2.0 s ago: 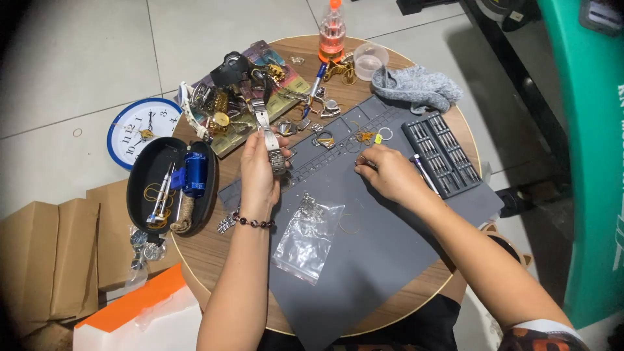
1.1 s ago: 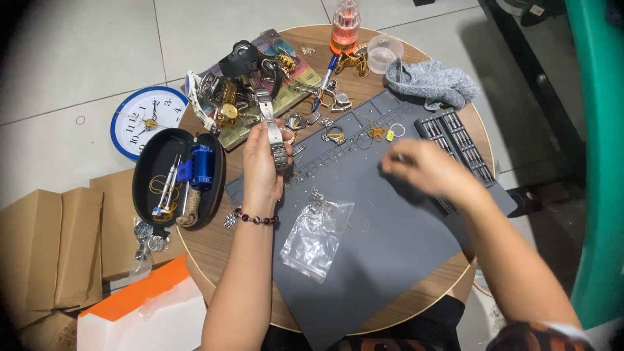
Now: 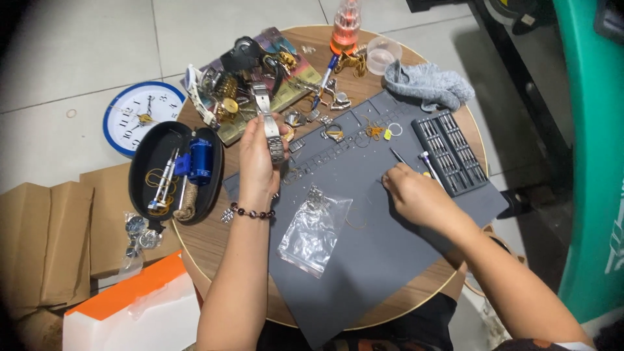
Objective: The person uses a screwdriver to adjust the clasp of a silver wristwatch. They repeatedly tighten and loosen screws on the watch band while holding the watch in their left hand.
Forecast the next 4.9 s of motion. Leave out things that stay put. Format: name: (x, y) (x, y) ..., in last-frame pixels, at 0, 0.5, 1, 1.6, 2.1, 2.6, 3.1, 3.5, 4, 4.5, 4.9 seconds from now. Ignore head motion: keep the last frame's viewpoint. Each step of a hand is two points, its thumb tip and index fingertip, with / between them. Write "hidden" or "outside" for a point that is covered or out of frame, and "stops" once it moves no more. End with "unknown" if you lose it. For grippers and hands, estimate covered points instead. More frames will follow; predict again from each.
silver metal-band wristwatch: (271, 129) (270, 130) (269, 129) (261, 129) (260, 126) (256, 125) (245, 125) stops
small silver screwdriver: (384, 180) (384, 182) (375, 183) (305, 137) (334, 160) (309, 145) (313, 138) (308, 146) hidden hidden hidden
gold and silver wristwatch: (333, 133) (333, 133) (333, 133) (333, 133) (333, 133) (333, 133) (333, 133) (333, 133) (333, 133) (317, 135) (304, 136)
left hand: (260, 116)/(276, 117) (259, 117)/(276, 117) (258, 118)/(273, 118) (249, 116)/(265, 115) (248, 115)/(266, 114) (245, 117)/(263, 116) (232, 115)/(248, 114) stops
right hand: (388, 184)/(390, 185) (384, 187)/(387, 185) (386, 189)/(388, 187) (319, 149)/(315, 140) (335, 170)/(337, 166) (319, 148)/(316, 148) (308, 151)/(311, 150) (315, 153)/(316, 145) (288, 155)/(285, 152) (290, 141)/(289, 140) (301, 150)/(301, 142)

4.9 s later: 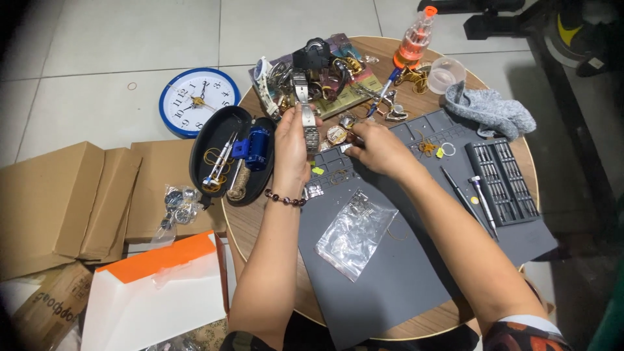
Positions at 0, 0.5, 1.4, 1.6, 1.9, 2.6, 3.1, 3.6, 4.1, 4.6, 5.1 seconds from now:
silver metal-band wristwatch: (307, 117) (309, 118) (311, 119) (310, 118) (309, 117) (362, 126) (377, 134) (382, 130) (349, 123) (358, 120) (363, 121)
small silver screwdriver: hidden hidden hidden hidden (376, 127) (407, 115) (409, 133) (414, 131) (399, 130) (384, 138) (387, 138)
gold and silver wristwatch: (356, 139) (384, 139) (395, 100) stops
left hand: (297, 105)/(310, 108) (298, 105)/(311, 109) (302, 105)/(315, 107) (301, 104)/(314, 107) (299, 104)/(313, 106) (371, 157)/(369, 115) (382, 164)/(375, 130) (379, 144)/(382, 124) (331, 113)/(361, 109) (362, 135)/(367, 118) (363, 137)/(367, 120)
right hand: (351, 152)/(352, 144) (379, 150)/(383, 134) (392, 116)/(397, 111) (368, 149)/(377, 147) (370, 148)/(374, 145) (400, 115)/(388, 111) (387, 143)/(388, 144) (391, 142)/(391, 142) (405, 137)/(395, 133) (393, 149)/(388, 141) (397, 149)/(392, 141)

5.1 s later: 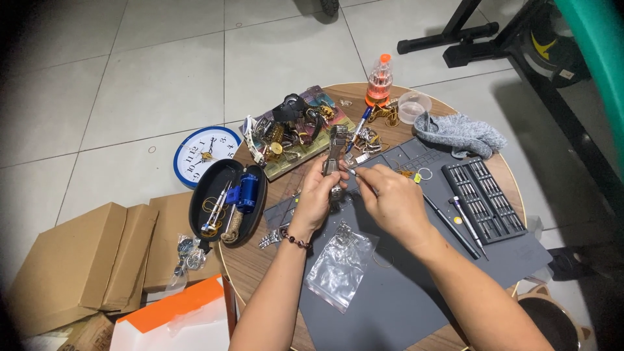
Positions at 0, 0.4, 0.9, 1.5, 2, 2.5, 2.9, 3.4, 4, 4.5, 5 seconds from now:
silver metal-band wristwatch: (335, 159) (336, 159) (335, 157) (321, 155) (328, 156) (332, 160) (335, 162) (331, 162) stops
small silver screwdriver: (352, 172) (352, 172) (352, 168) (333, 164) (336, 163) (337, 173) (337, 172) (336, 172) (335, 171) stops
left hand: (338, 173)/(340, 157) (338, 174)/(341, 157) (335, 174)/(337, 157) (330, 173)/(328, 153) (332, 174)/(335, 156) (329, 160)/(337, 157) (330, 163)/(338, 164) (322, 160)/(335, 168) (324, 163)/(336, 166) stops
right hand: (362, 181)/(358, 174) (363, 180)/(358, 173) (359, 173)/(361, 182) (343, 163)/(352, 167) (347, 165)/(356, 168) (352, 164)/(362, 173) (354, 170)/(362, 175) (347, 163)/(354, 168) (344, 166)/(354, 168) (346, 169)/(351, 162) (345, 166)/(352, 163)

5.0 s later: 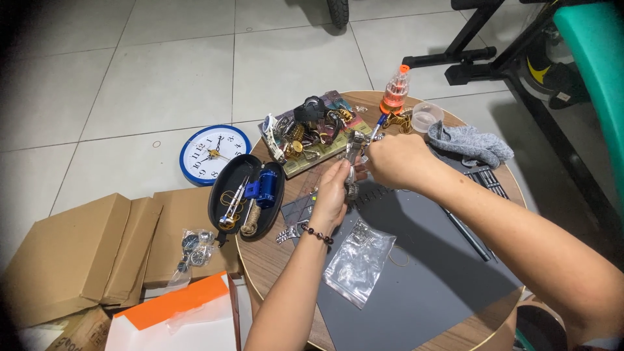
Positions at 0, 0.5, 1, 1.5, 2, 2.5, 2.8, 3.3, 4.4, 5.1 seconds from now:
silver metal-band wristwatch: (353, 165) (352, 163) (351, 164) (350, 166) (352, 167) (353, 169) (353, 170) (294, 150) (333, 160) (377, 159)
small silver screwdriver: (364, 163) (364, 162) (365, 162) (363, 156) (355, 161) (351, 165) (353, 165) (340, 185) (369, 171) (410, 149)
left hand: (349, 160)/(358, 156) (352, 166)/(358, 159) (348, 170)/(356, 156) (350, 168)/(355, 156) (350, 169)/(353, 167) (350, 169)/(351, 169) (347, 170)/(352, 172) (297, 156)/(300, 141) (326, 157)/(338, 147) (328, 163)/(364, 154)
right hand: (374, 163)/(378, 161) (372, 162)/(376, 158) (374, 166)/(375, 158) (365, 164)/(360, 159) (359, 166)/(358, 161) (358, 170)/(359, 164) (357, 170)/(359, 166) (340, 193)/(340, 189) (352, 176)/(358, 173) (401, 160)/(399, 150)

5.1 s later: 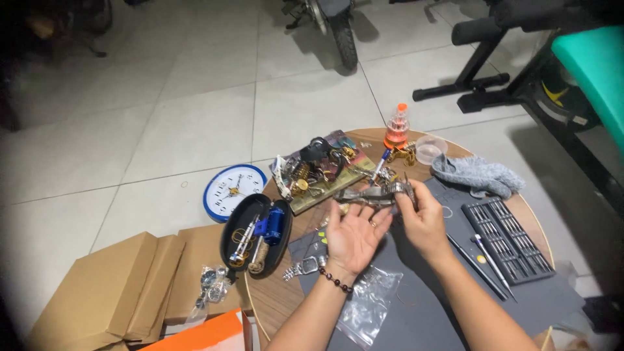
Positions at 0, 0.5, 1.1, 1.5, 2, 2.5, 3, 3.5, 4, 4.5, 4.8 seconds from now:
silver metal-band wristwatch: (375, 194) (388, 223) (377, 217) (380, 216) (375, 218) (371, 225) stops
small silver screwdriver: (408, 183) (406, 188) (397, 188) (402, 187) (405, 202) (386, 202) (385, 198) (386, 199) hidden hidden hidden
left hand: (329, 200)/(363, 190) (379, 211)/(398, 217) (362, 196)/(376, 197) (366, 198)/(380, 200) (380, 205)/(381, 208) (375, 205)/(375, 193) (374, 204)/(376, 192) (373, 204)/(374, 192) stops
right hand: (399, 195)/(397, 185) (394, 197)/(387, 192) (397, 194)/(388, 185) (396, 201)/(395, 183) (406, 188)/(400, 187) (398, 205)/(392, 202) (394, 204)/(392, 205) (392, 204)/(391, 204) (396, 206)/(392, 205) (390, 196)/(398, 212) (392, 204)/(395, 211)

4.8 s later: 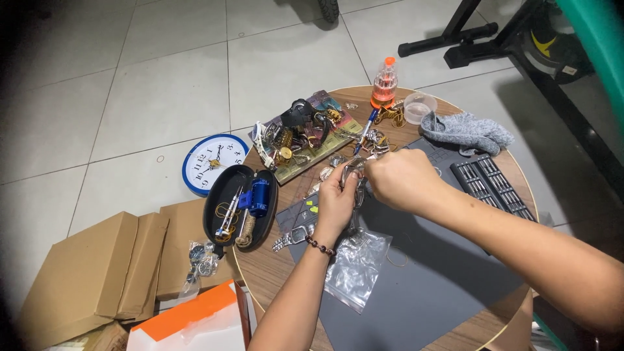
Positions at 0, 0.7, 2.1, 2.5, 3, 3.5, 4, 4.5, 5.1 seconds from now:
small silver screwdriver: hidden (364, 174) (365, 172) (370, 174) (355, 174) (350, 175) (346, 178) (345, 180) (342, 182)
left hand: (355, 174)/(357, 161) (355, 180)/(359, 177) (354, 177)/(361, 181) (356, 177)/(363, 186) (357, 183)/(360, 189) (354, 186)/(356, 190) (354, 187)/(355, 187) (352, 189)/(354, 187) (348, 187)/(348, 180)
right hand: (379, 171)/(382, 178) (372, 176)/(374, 171) (377, 173)/(378, 174) (378, 178)/(377, 171) (361, 176)/(357, 172) (358, 178)/(354, 174) (356, 181)/(352, 174) (355, 182)/(351, 176) (353, 186)/(352, 177)

